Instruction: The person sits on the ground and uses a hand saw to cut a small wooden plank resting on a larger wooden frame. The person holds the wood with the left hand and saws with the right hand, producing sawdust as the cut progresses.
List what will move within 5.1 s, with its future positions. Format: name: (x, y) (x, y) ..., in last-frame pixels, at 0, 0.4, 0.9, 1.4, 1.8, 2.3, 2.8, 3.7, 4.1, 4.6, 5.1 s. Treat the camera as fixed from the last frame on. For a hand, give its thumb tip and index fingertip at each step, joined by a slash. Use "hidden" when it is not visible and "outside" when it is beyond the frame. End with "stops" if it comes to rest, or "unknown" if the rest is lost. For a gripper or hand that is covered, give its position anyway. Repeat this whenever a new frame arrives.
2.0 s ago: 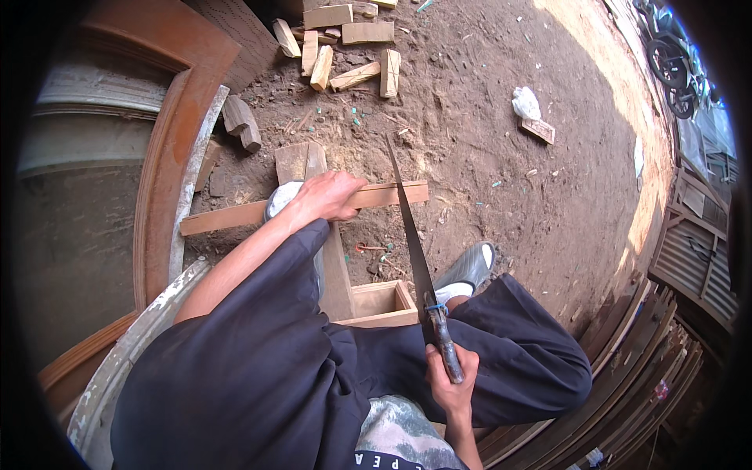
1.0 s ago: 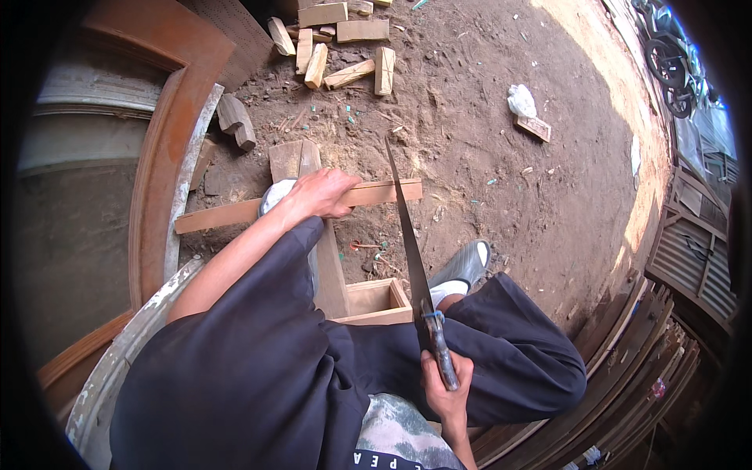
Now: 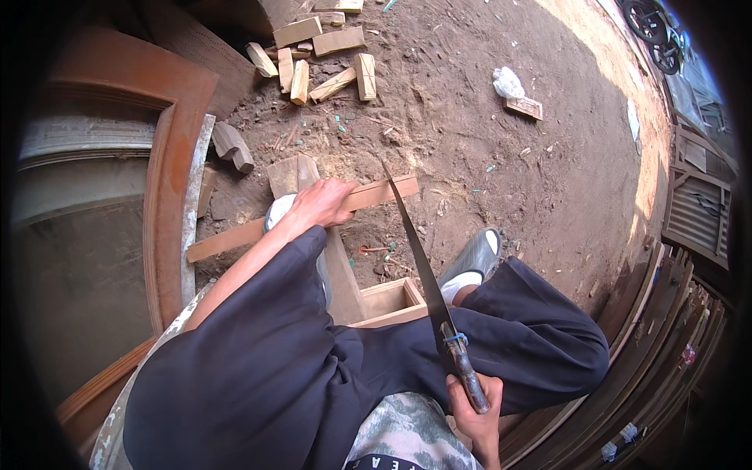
hand saw with dark handle: (434, 297) (426, 290) (416, 267) (429, 292) (426, 285) (425, 280) (440, 287) (420, 273) (424, 278) stops
left hand: (346, 210)/(348, 193) (348, 212)/(352, 194) (348, 214)/(353, 195) (345, 211)/(351, 193) (347, 213)/(355, 193) (348, 210)/(357, 189) (348, 210)/(358, 188) (341, 211)/(353, 187) (341, 212)/(349, 191) (352, 211)/(350, 189) (359, 224)/(346, 208)
right hand: (448, 376)/(456, 395) (441, 367)/(446, 386) (430, 349)/(435, 366) (440, 367)/(445, 386) (438, 357)/(443, 375) (441, 353)/(447, 372) (457, 363)/(458, 383) (428, 345)/(432, 360) (435, 346)/(441, 366) (434, 359)/(446, 377) (450, 364)/(462, 386)

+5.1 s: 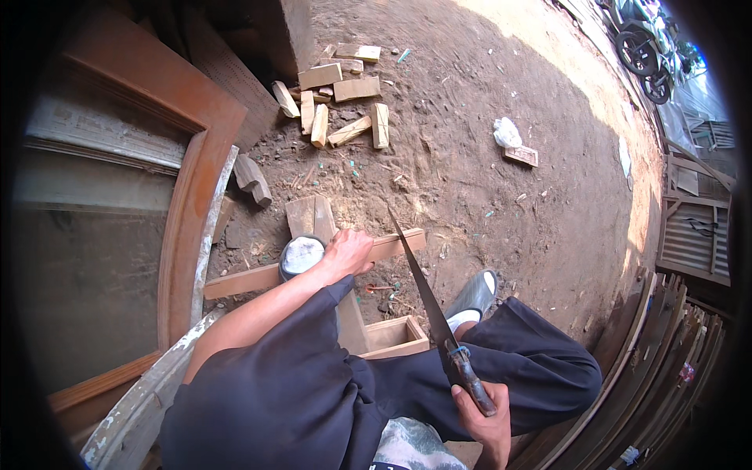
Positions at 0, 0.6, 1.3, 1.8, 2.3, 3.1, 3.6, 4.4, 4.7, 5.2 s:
hand saw with dark handle: (435, 315) (436, 319) (446, 325) (430, 337) (432, 341) (451, 340) (424, 342) (441, 342) (438, 323) (445, 339)
left hand: (367, 264)/(356, 249) (375, 267)/(375, 242) (366, 264)/(367, 245) stops
right hand: (453, 389)/(465, 410) (452, 393)/(464, 410) (470, 401)/(478, 417) (439, 409)/(449, 425) (444, 421)/(453, 432) (470, 411)/(476, 426) (451, 410)/(459, 426) (454, 407)/(462, 421) (458, 385)/(464, 399) (460, 409)/(470, 426)

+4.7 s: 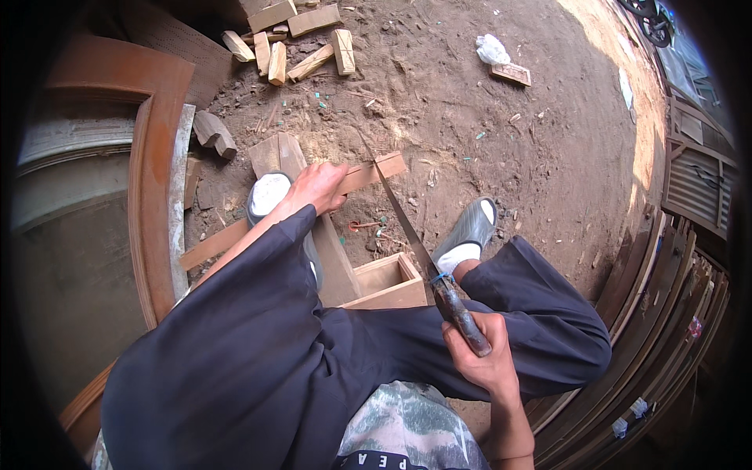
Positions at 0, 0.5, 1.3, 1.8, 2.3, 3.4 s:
hand saw with dark handle: (425, 258) (435, 278) (428, 261) (422, 262) (430, 277) (429, 271)
right hand: (453, 333)/(461, 350) (457, 363)/(469, 384) (449, 343)/(456, 364) (442, 350)/(453, 371) (451, 364)/(463, 384) (446, 352)/(454, 370)

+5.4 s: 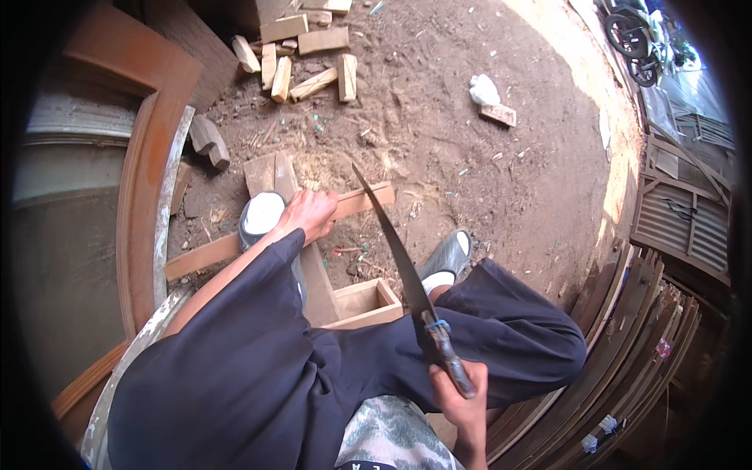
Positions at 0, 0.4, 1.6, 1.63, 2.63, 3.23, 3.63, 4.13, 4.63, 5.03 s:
hand saw with dark handle: (415, 291) (398, 289) (422, 300) (413, 298) (422, 300) (415, 308) (427, 311) (400, 286) (409, 285) (409, 294)
right hand: (434, 378)/(443, 397) (414, 361)/(425, 376) (434, 374)/(442, 388) (431, 368)/(439, 383) (433, 369)/(440, 384) (433, 382)/(443, 400) (449, 383)/(455, 402) (424, 357)/(434, 376) (432, 362)/(441, 382) (424, 372)/(432, 391)

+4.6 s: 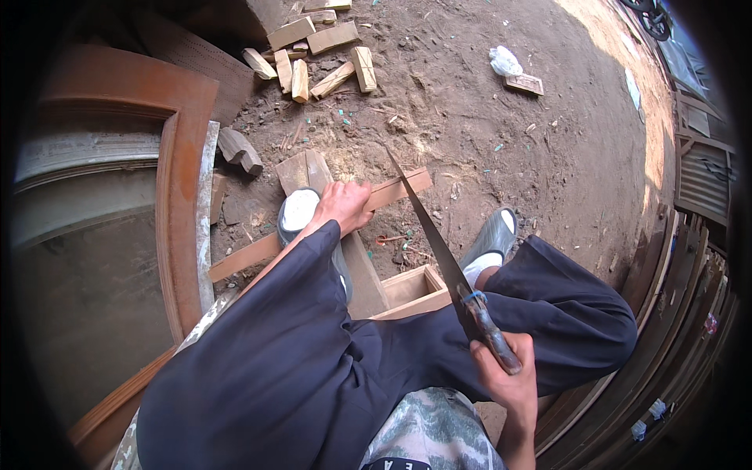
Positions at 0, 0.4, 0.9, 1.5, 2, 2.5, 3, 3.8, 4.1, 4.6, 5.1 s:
hand saw with dark handle: (450, 268) (452, 277) (459, 290) (467, 296) (441, 268) (466, 289) (438, 259) (461, 289) (455, 285) (447, 269) (463, 297)
right hand: (478, 348)/(487, 369) (470, 359)/(478, 379) (475, 373)/(481, 390) (491, 380)/(497, 399) (470, 349)/(479, 368) (489, 364)/(496, 382) (466, 337)/(475, 358) (484, 370)/(489, 388) (480, 367)/(488, 385) (469, 347)/(483, 366) (486, 374)/(495, 391)

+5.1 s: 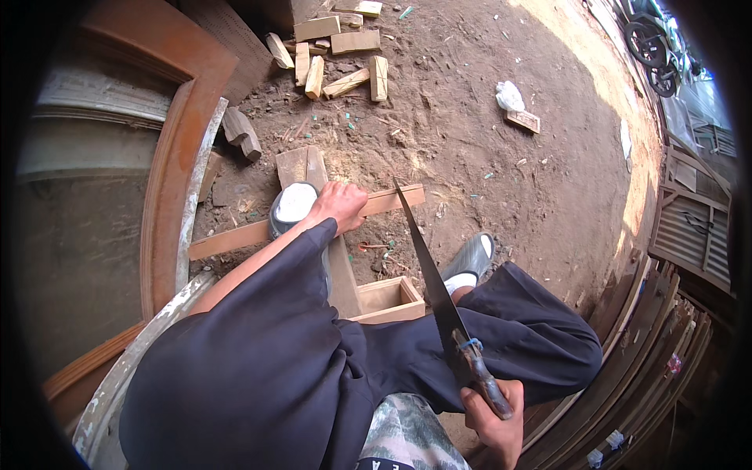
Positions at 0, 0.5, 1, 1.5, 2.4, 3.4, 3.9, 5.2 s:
hand saw with dark handle: (444, 308) (425, 268) (436, 307) (430, 298) (449, 312) (456, 323) (431, 295) (428, 282)
right hand: (460, 381)/(467, 399) (447, 348)/(454, 366) (447, 378)/(454, 394) (434, 356)/(445, 375) (454, 380)/(456, 392) (467, 393)/(477, 407) (442, 376)/(450, 393) (435, 359)/(443, 376)

